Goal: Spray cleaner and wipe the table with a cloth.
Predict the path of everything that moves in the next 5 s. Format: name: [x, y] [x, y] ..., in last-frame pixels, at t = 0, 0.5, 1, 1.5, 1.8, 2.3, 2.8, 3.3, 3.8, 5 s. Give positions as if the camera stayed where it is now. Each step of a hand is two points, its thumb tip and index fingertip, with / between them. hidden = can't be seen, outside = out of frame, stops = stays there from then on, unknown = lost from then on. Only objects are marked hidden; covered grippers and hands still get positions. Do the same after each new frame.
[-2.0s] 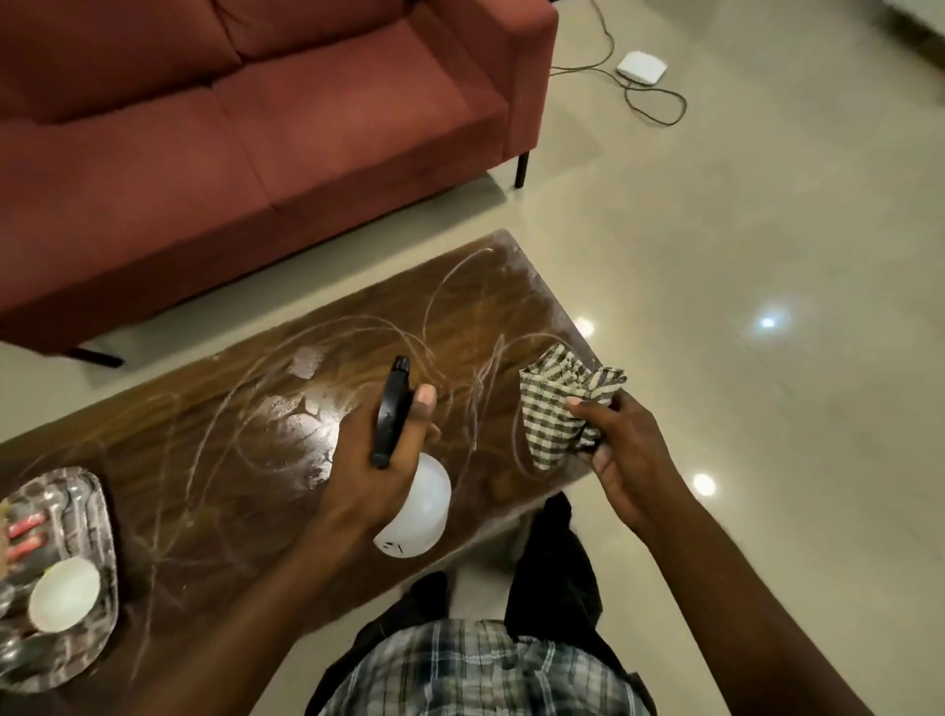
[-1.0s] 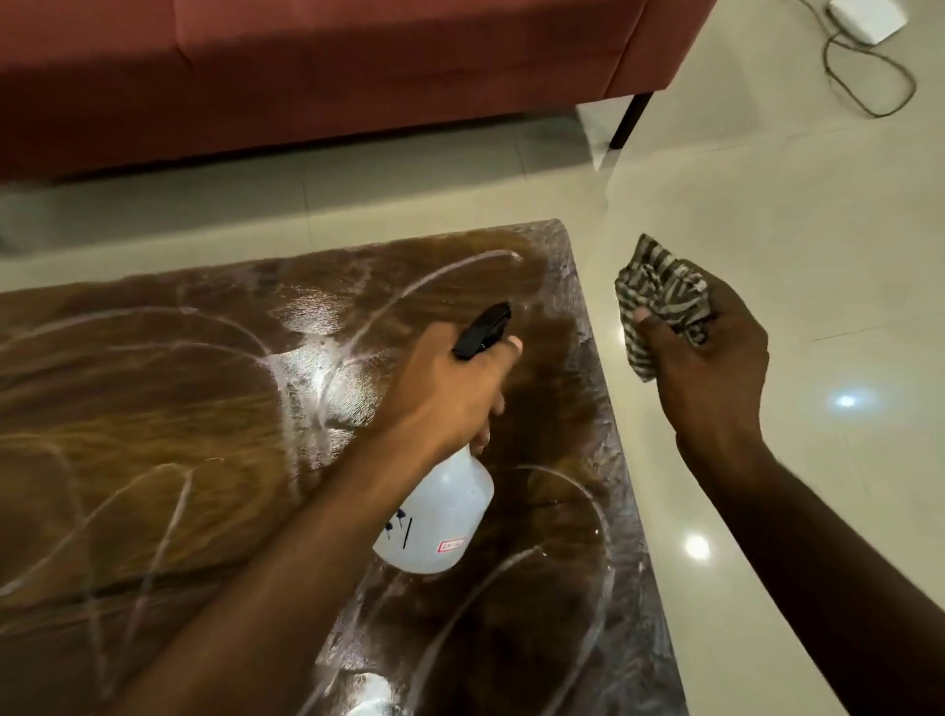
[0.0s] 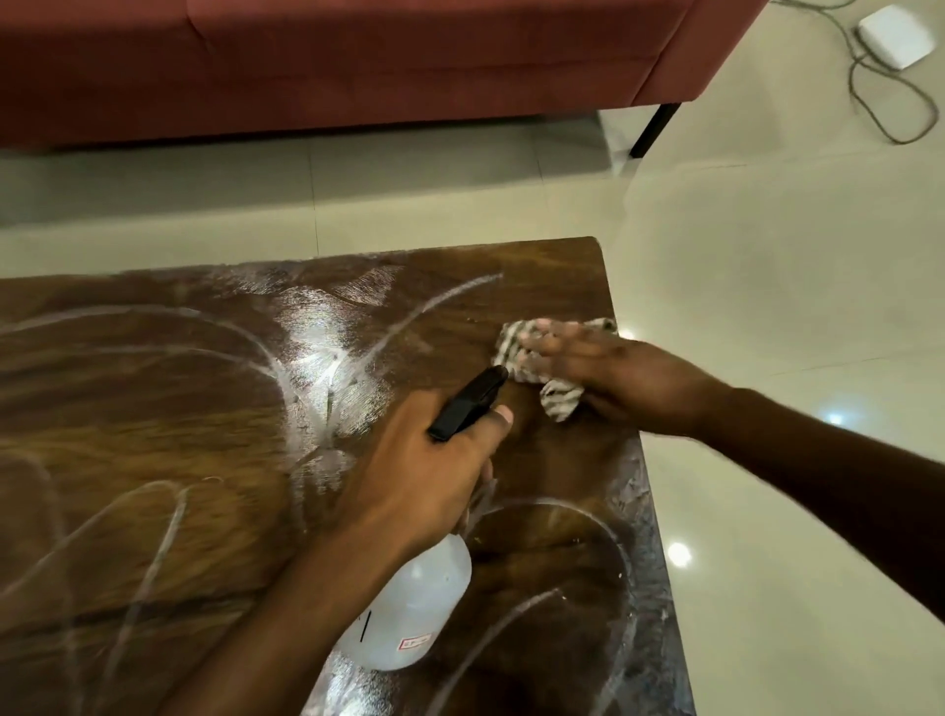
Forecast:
white spray bottle with black nozzle: [416, 568] [463, 695] outside outside outside outside outside outside outside outside
checkered cloth: [546, 362] [584, 431] [623, 560] [627, 599] [605, 526] [641, 610] outside outside outside [578, 573]
left hand: [509, 403]/[486, 451] [578, 531]/[539, 577] [599, 658]/[552, 695] outside outside outside outside outside outside outside
right hand: [574, 384]/[525, 349] [621, 436]/[562, 402] [654, 578]/[590, 556] [663, 606]/[607, 561] [647, 578]/[596, 506] [675, 670]/[632, 593] outside/[664, 707] outside outside [574, 624]/[594, 543]

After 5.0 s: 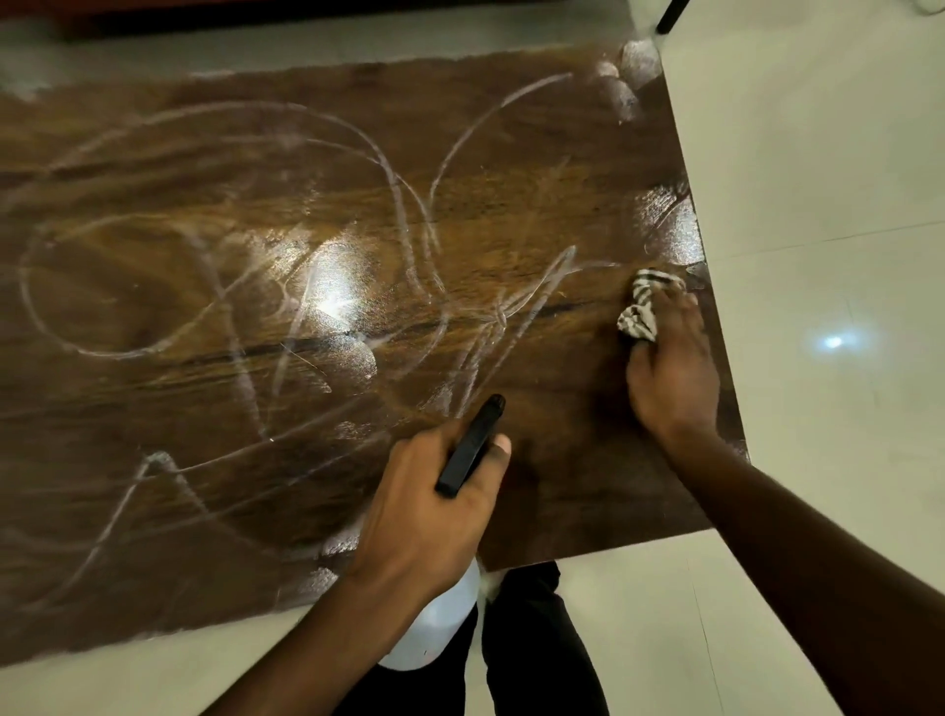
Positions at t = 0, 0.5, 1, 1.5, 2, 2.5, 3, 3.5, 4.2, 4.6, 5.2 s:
white spray bottle with black nozzle: [440, 590] [438, 514] [471, 408] [494, 323] [483, 266] [456, 272] [421, 390] [409, 509] outside outside outside
checkered cloth: [650, 303] [507, 359] [522, 339] [514, 182] [558, 38] [499, 44] [462, 248] [466, 393] [450, 518] [427, 586] [295, 563]
left hand: [516, 431]/[482, 484] [509, 358]/[485, 407] [508, 268]/[502, 320] [513, 195]/[515, 239] [491, 144]/[497, 160] [461, 149]/[468, 179] [428, 259]/[430, 321] [439, 359]/[448, 384] [373, 576]/[396, 567] [395, 633]/[403, 674] [289, 617]/[302, 642]
right hand: [649, 336]/[661, 283] [553, 371]/[524, 321] [501, 408]/[466, 361] [519, 236]/[502, 196] [560, 69]/[567, 25] [523, 76]/[504, 21] [505, 249]/[452, 242] [486, 463]/[423, 434] [486, 538]/[435, 514] [456, 631]/[408, 585] [361, 600]/[308, 561]

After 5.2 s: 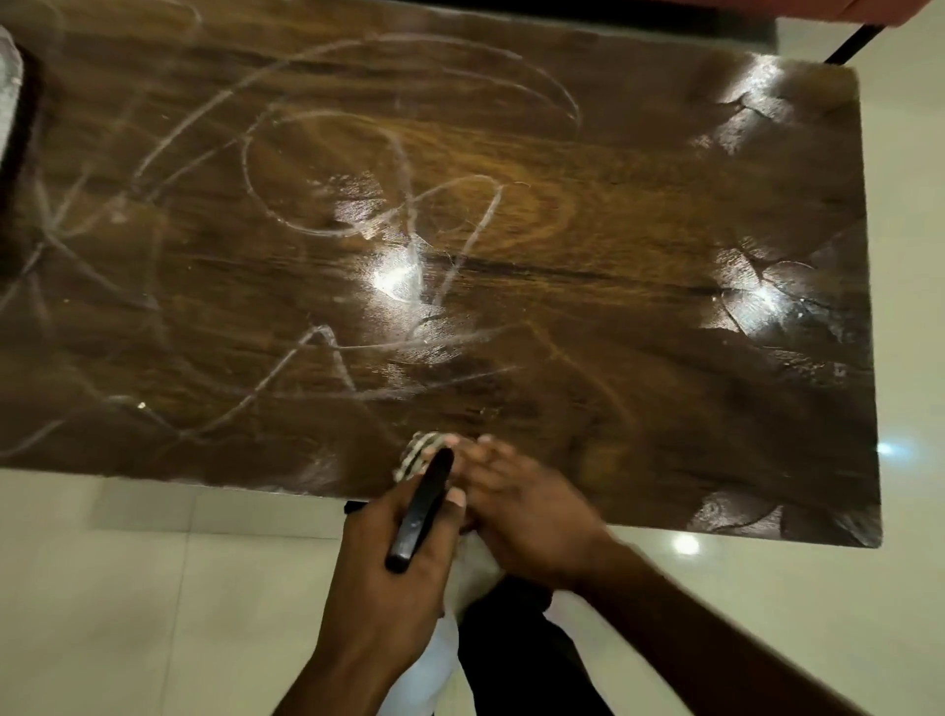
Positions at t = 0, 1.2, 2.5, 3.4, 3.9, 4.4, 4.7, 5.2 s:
white spray bottle with black nozzle: [425, 642] [273, 442] [402, 179] [410, 154] [396, 189] [310, 298] [226, 357] [89, 510]
checkered cloth: [424, 462] [424, 400] [464, 198] [537, 11] [479, 9] [451, 100] [333, 249] [411, 225]
left hand: [455, 488]/[459, 517] [351, 302]/[349, 330] [449, 68]/[450, 113] [440, 35]/[439, 89] [423, 87]/[428, 135] [348, 190]/[360, 244] [286, 243]/[282, 291] [200, 364]/[200, 402]
right hand: [479, 513]/[436, 464] [372, 481]/[338, 418] [427, 231]/[413, 204] [543, 44]/[538, 1] [497, 48]/[485, 1] [465, 131]/[451, 86] [359, 321]/[319, 270] [400, 265]/[422, 219]

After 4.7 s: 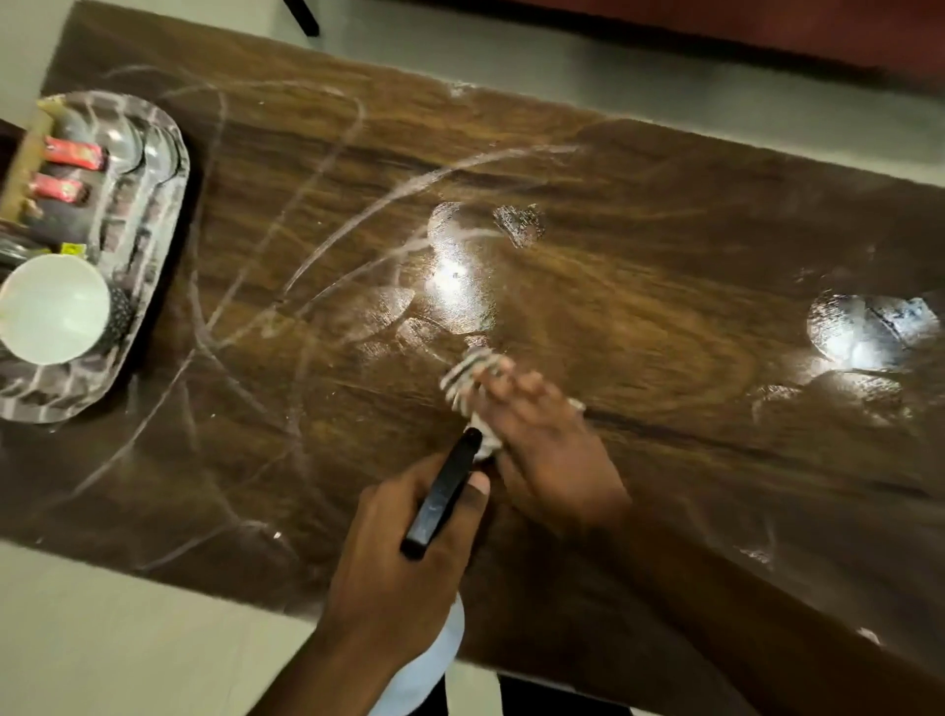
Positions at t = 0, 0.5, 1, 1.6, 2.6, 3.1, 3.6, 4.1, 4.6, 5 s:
white spray bottle with black nozzle: [431, 638] outside outside outside [101, 711] [175, 550] [212, 440] [254, 349] [302, 261] [287, 236]
checkered cloth: [480, 393] [569, 381] [570, 554] [457, 482] [246, 472] [524, 247] [431, 239] [390, 319] [437, 116] [480, 70]
left hand: [483, 474]/[474, 528] [397, 629]/[393, 667] [352, 702]/[353, 715] [237, 692]/[266, 693] [183, 543]/[202, 562] [247, 405]/[249, 462] [276, 303]/[287, 362] [325, 220]/[324, 259] [353, 115]/[358, 164] [327, 81]/[328, 144]
right hand: [501, 478]/[466, 417] [555, 429]/[579, 370] [558, 610]/[575, 549] [486, 525]/[474, 460] [246, 557]/[248, 499] [506, 289]/[541, 237] [471, 260]/[450, 210] [401, 336]/[361, 301] [434, 189]/[429, 152] [466, 121]/[474, 69]

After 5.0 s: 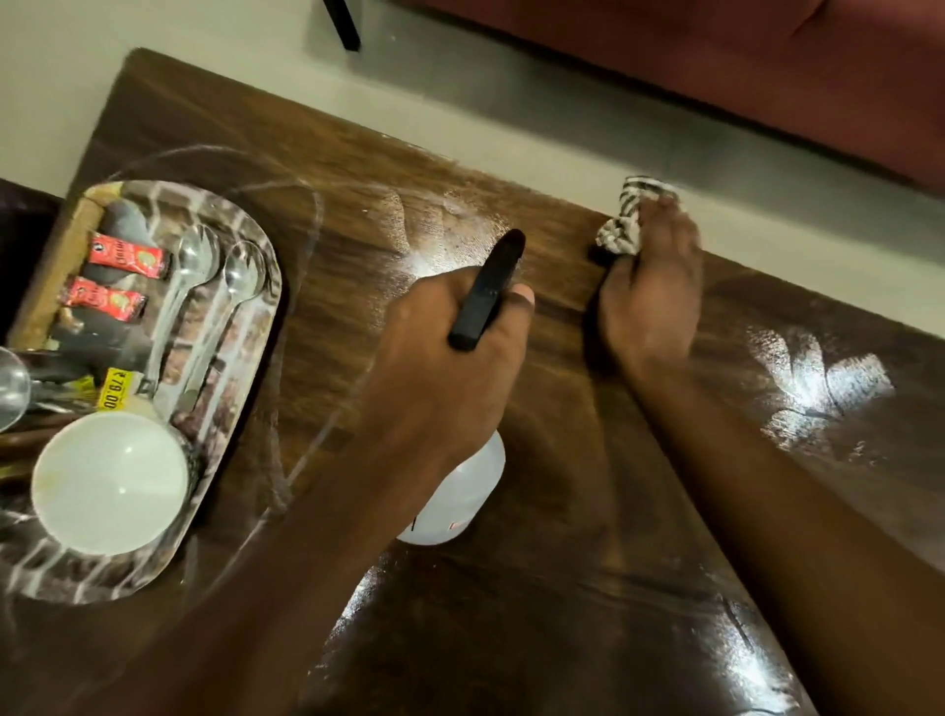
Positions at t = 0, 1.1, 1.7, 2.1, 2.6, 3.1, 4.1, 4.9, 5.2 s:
white spray bottle with black nozzle: [459, 465] [306, 592] [248, 692] outside outside outside outside outside outside
checkered cloth: [632, 216] [427, 212] [387, 219] [427, 368] [262, 564] outside outside [237, 696] [237, 696]
left hand: [525, 284]/[505, 344] [361, 410]/[364, 441] [309, 521]/[320, 529] [258, 620]/[248, 651] outside/[191, 714] outside outside unknown
right hand: [608, 269]/[618, 207] [437, 263]/[427, 197] [401, 269]/[379, 198] [451, 417]/[425, 357] [318, 571]/[255, 519] outside outside [164, 672]/[170, 590] [172, 258]/[201, 224]

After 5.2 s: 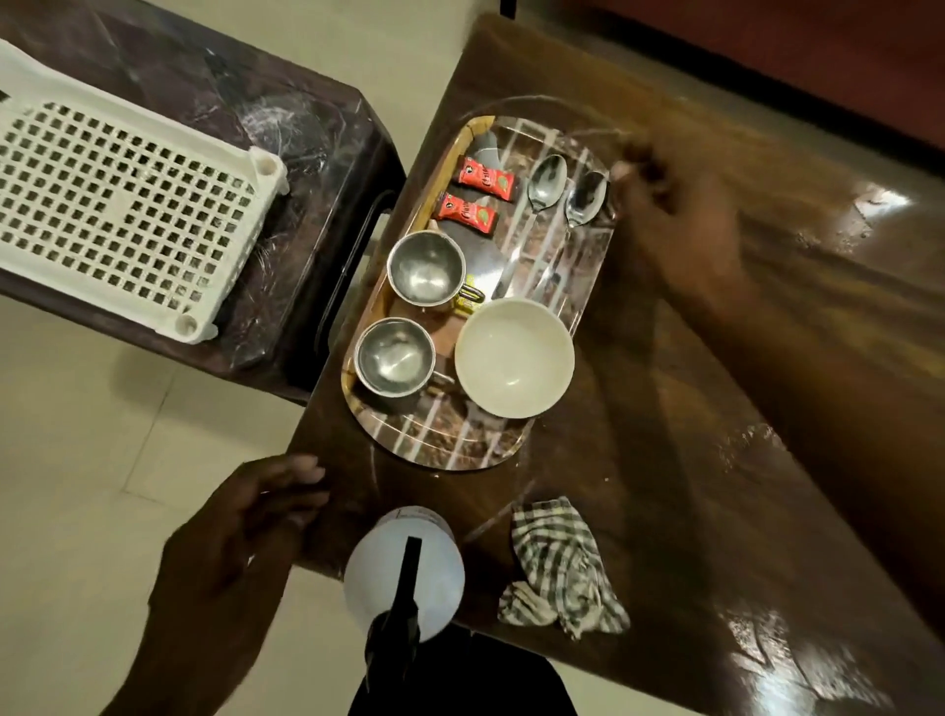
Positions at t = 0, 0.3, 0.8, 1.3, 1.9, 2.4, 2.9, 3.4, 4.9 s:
patterned tray with bowl, cups, spoons and candies: [481, 292] [480, 290] [479, 284] [725, 296] hidden hidden hidden outside [937, 450]
left hand: [335, 469]/[318, 452] [377, 449]/[373, 437] [364, 428]/[369, 416] [164, 387]/[243, 325] unknown
right hand: [622, 160]/[616, 140] [565, 127]/[547, 128] [592, 140]/[578, 136] outside unknown

